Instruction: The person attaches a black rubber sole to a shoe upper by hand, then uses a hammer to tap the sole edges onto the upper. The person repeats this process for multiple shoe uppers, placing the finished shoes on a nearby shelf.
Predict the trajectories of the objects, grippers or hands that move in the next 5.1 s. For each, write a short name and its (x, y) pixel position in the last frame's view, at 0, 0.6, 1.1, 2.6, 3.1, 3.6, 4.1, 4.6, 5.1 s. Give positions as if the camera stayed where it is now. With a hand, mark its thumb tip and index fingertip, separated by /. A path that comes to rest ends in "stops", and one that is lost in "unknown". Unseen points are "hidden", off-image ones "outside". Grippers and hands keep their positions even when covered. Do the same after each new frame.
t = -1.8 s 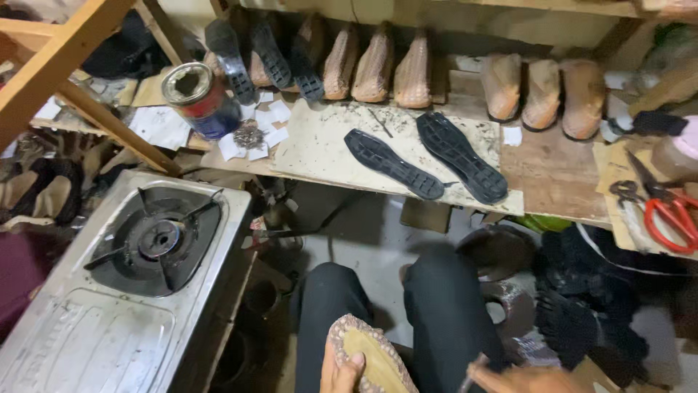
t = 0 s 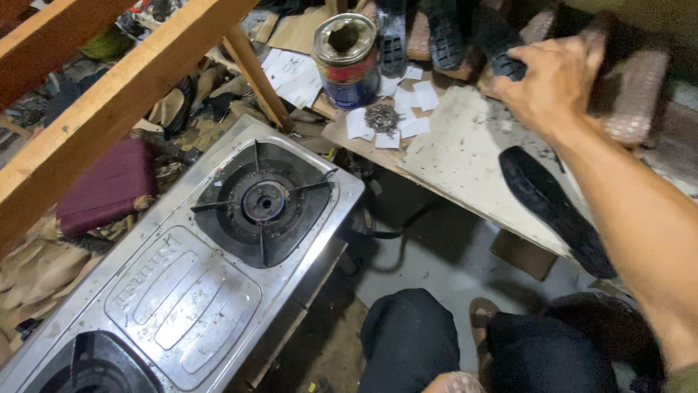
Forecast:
tan woven shoe upper on last: (454, 384) outside outside outside (476, 318) (235, 179) (244, 212) (463, 375) hidden
black rubber sole: (697, 259) (697, 259) (697, 259) (697, 259) (697, 259) (697, 259) (697, 259) (697, 259) (678, 234)
black rubber sole: (498, 46) outside outside (519, 181) stops
left hand: outside/(471, 356) outside outside outside (451, 384)/(433, 331) (238, 190)/(215, 182) (238, 224)/(216, 210) (430, 377)/(426, 359) outside
right hand: (492, 79)/(505, 50) outside/(628, 371) outside (565, 290)/(572, 254) outside/(572, 391) outside/(564, 385) outside/(546, 383) (644, 380)/(641, 365) (658, 229)/(680, 199)

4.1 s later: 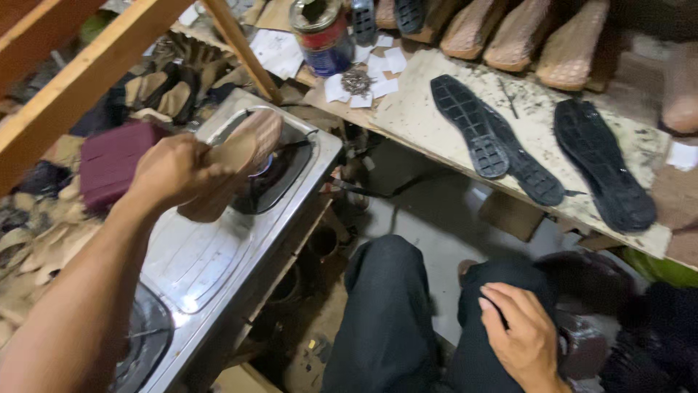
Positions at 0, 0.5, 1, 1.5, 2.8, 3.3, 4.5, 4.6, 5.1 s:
tan woven shoe upper on last: (231, 162) (411, 277) hidden hidden hidden hidden outside outside outside
black rubber sole: (603, 164) (603, 164) (606, 161) (595, 160) (206, 153) (229, 137) outside outside outside
left hand: (226, 171)/(208, 161) (382, 278)/(383, 270) (459, 372)/(473, 375) (462, 355)/(471, 314) (406, 285)/(410, 264) (404, 283)/(407, 266) (430, 369)/(463, 354) (432, 376)/(464, 356) outside/(471, 380)
right hand: (485, 304)/(488, 290) (559, 271)/(558, 261) (587, 158)/(608, 132) (584, 158)/(588, 148) (235, 159)/(241, 149) (260, 144)/(269, 133) outside outside outside

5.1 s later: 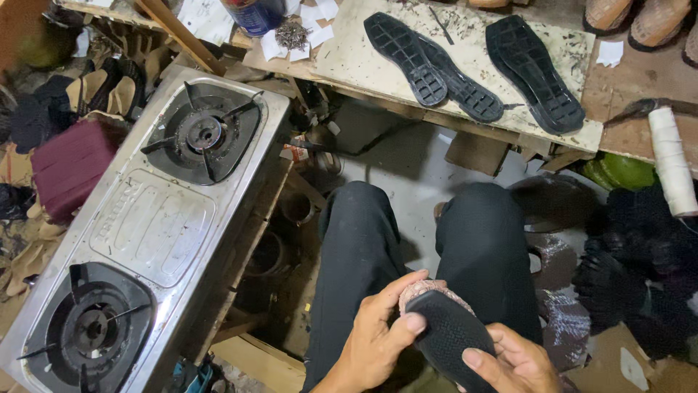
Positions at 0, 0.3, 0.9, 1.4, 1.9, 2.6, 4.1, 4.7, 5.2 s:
tan woven shoe upper on last: (431, 300) (435, 317) (415, 345) (411, 354) (419, 352) (436, 296) (431, 276) (443, 305) (432, 334)
black rubber sole: (453, 338) (446, 353) (413, 376) (399, 382) (406, 378) (431, 333) (433, 293) (442, 346) (430, 354)
left hand: (415, 313)/(426, 276) (406, 321)/(413, 291) (385, 349)/(378, 338) (367, 365)/(366, 351) (385, 362)/(388, 344) (391, 343)/(387, 321) (432, 266)/(435, 217) (445, 323)/(437, 288) (435, 361)/(426, 327)
right hand: (470, 353)/(468, 343) (463, 371)/(459, 354) (427, 392)/(432, 379) outside/(438, 384) (431, 380)/(439, 378) (473, 345)/(477, 299) (454, 288)/(458, 274) (458, 345)/(472, 319) (439, 365)/(453, 346)

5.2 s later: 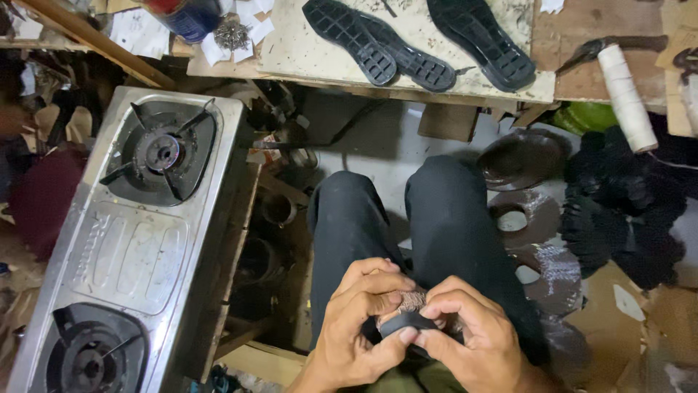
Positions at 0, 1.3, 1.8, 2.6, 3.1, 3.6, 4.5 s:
tan woven shoe upper on last: (406, 306) (381, 319) (381, 331) (390, 343) (413, 334) (423, 336) (424, 355)
black rubber sole: (406, 325) (378, 349) (380, 363) (401, 367) (424, 353) (438, 344) (436, 370)
left hand: (410, 331)/(395, 300) (364, 359)/(366, 329) (368, 367)/(364, 349) outside/(369, 351) (419, 366)/(412, 304) (421, 372)/(419, 318) (418, 391)/(427, 338)
right hand: (419, 333)/(430, 313) (395, 359)/(409, 342) (393, 367)/(409, 353) (427, 364)/(431, 329) (432, 352)/(441, 338) (433, 353)/(440, 326) (454, 373)/(467, 355)

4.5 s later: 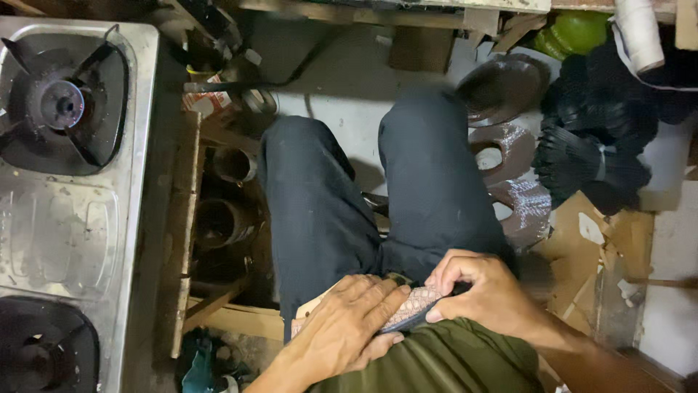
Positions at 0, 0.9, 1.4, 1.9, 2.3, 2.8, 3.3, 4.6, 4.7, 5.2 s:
tan woven shoe upper on last: (401, 306) (387, 223) (369, 237) (378, 236) (379, 280) (398, 282) (401, 286) (381, 288) (385, 291) (388, 271)
black rubber sole: (414, 319) (360, 235) (356, 278) (370, 260) (375, 309) (400, 314) (409, 313) (379, 317) (383, 322) (407, 259)
hammer with white handle: (638, 31) (638, 31) (638, 31) (638, 31) (638, 31) (638, 31) (638, 31) (638, 31) (638, 31) outside
left hand: (396, 343)/(404, 290) (316, 264)/(328, 181) (336, 220)/(282, 153) (307, 238)/(306, 200) (361, 331)/(363, 286) (390, 325)/(389, 297) (387, 323)/(384, 301) (320, 340)/(321, 294) (317, 341)/(320, 305) (355, 204)/(386, 186)
right hand: (432, 318)/(445, 300) (427, 241)/(396, 210) (396, 270)/(401, 225) (426, 236)/(411, 216) (403, 319)/(398, 288) (404, 314)/(411, 305) (425, 318)/(422, 289) (470, 260)/(474, 235) (530, 176)/(540, 154) outside

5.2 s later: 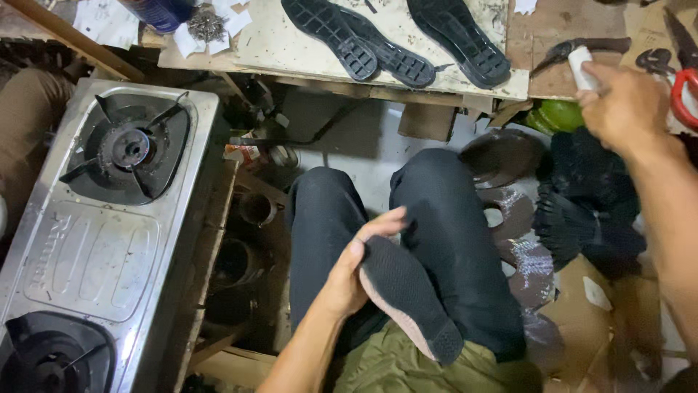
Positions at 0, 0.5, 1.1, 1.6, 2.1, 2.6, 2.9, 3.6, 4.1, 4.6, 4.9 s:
tan woven shoe upper on last: (393, 308) (396, 332) (397, 295) (397, 273) (400, 262) (387, 239) (416, 314) (439, 382) (455, 316) (398, 272) (399, 272)
black rubber sole: (409, 297) (424, 327) (426, 295) (422, 277) (420, 262) (404, 234) (430, 310) (459, 387) (437, 317) (424, 275) (428, 272)
hammer with white handle: (586, 72) (494, 308) (505, 314) (490, 293) (474, 244) (476, 239) (532, 330) (561, 358) (587, 352) (509, 380) (504, 367)
left hand: (366, 246)/(392, 233) (393, 236)/(406, 241) (406, 219)/(407, 232) (415, 227)/(405, 226) (425, 255)/(404, 229) (415, 243)/(405, 201) (442, 338)/(431, 282) (446, 374)/(463, 320) (436, 386)/(463, 362) (379, 263)/(423, 275) (386, 268)/(421, 279)
right hand: (572, 85)/(582, 59) (479, 299)/(471, 276) (461, 315)/(457, 304) (457, 299)/(449, 288) (439, 252)/(432, 237) (446, 240)/(436, 225) (486, 345)/(467, 316) (506, 363)/(486, 337) (525, 340)/(531, 295) (478, 373)/(475, 342) (461, 364)/(463, 339)

